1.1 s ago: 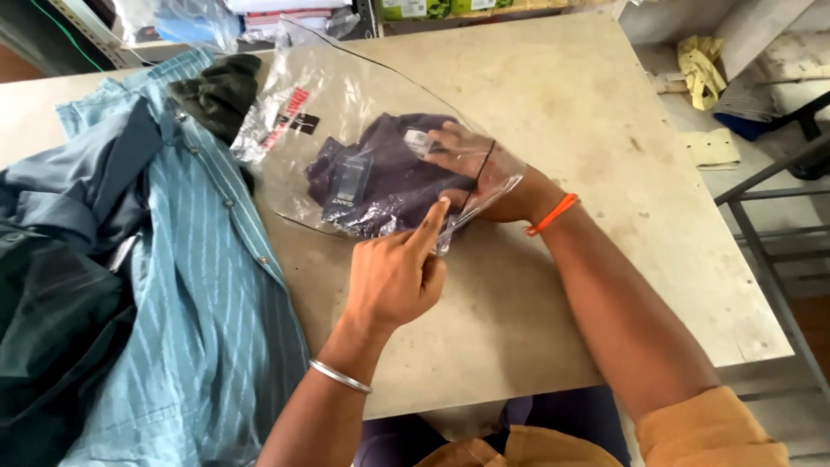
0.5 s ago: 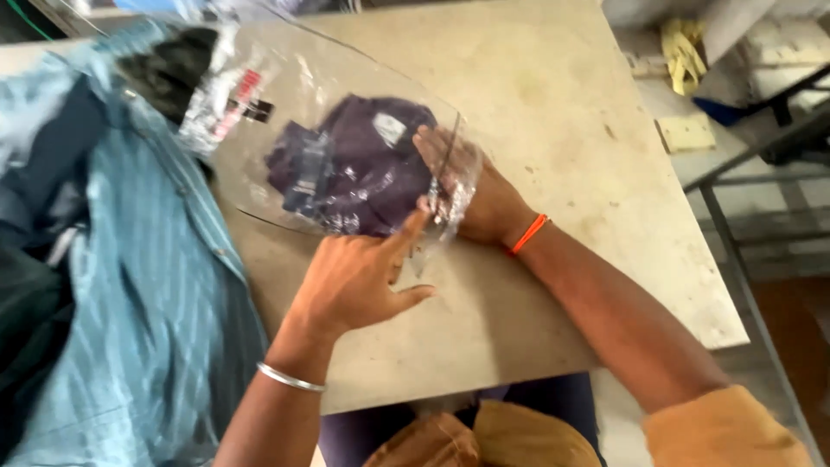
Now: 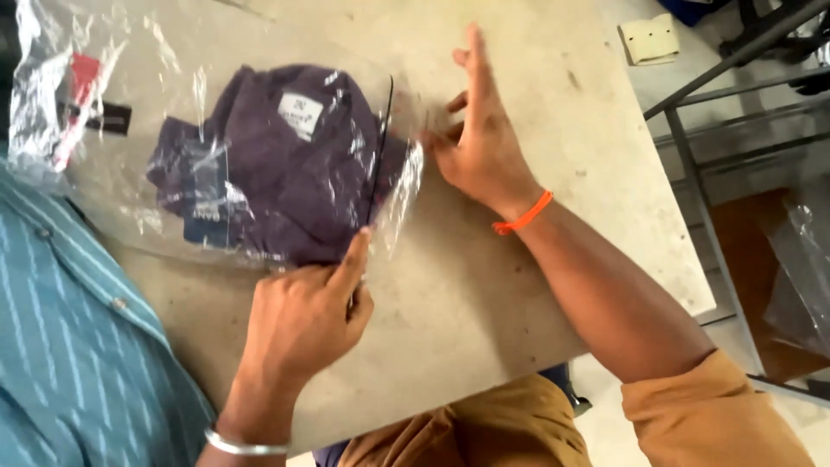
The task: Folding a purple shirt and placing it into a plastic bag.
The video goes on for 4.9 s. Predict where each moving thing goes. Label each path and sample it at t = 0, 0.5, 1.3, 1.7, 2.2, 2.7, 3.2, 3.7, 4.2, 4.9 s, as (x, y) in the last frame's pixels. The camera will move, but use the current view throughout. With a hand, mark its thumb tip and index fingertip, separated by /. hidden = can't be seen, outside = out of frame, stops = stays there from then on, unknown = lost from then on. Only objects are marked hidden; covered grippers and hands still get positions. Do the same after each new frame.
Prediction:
folded purple shirt: (283, 166) (272, 155) (345, 191) (351, 232) (375, 261) (431, 209) (434, 210) (429, 226) (426, 214) (457, 225)
clear plastic bag: (214, 136) (234, 141) (310, 135) (322, 179) (404, 188) (477, 198) (477, 211) (479, 225) (459, 209) (481, 217)
left hand: (360, 285)/(366, 230) (333, 281)/(352, 233) (325, 286)/(222, 208) (248, 302)/(176, 208) outside (320, 205)/(296, 189) (329, 198)/(321, 199) (315, 200)/(318, 193) (329, 202)/(327, 195) (335, 198)/(322, 199)
right hand: (415, 135)/(461, 42) (410, 101)/(397, 90) (407, 143)/(420, 72) (434, 156)/(445, 65) outside (634, 158)/(649, 134) (584, 216)/(561, 195) (555, 217)/(527, 222) (520, 208)/(516, 200) (550, 204)/(545, 170)

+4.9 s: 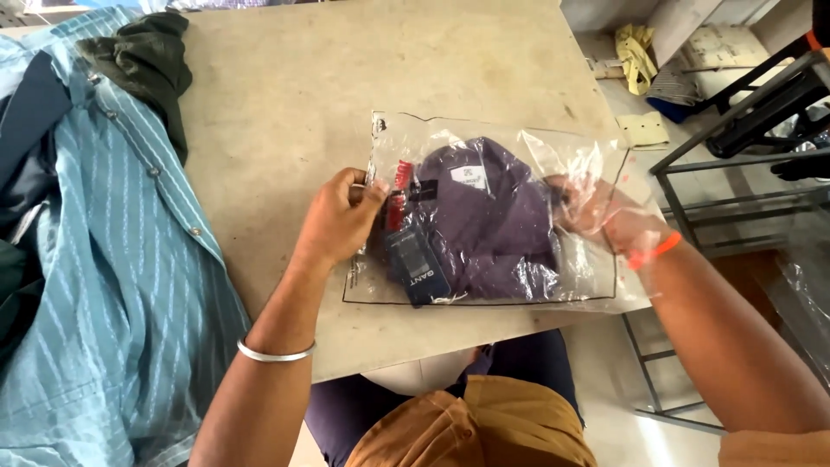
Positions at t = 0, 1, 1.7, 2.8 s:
folded purple shirt: (473, 221) (442, 216) (425, 208) (435, 218)
clear plastic bag: (493, 214) (482, 210) (461, 201) (462, 217)
left hand: (384, 184)/(372, 189) (444, 239)/(410, 169) (439, 226)/(403, 167) (436, 234)/(418, 179)
right hand: (550, 212)/(546, 187) (480, 255)/(492, 188) (448, 236)/(443, 182) (441, 176)/(449, 102)

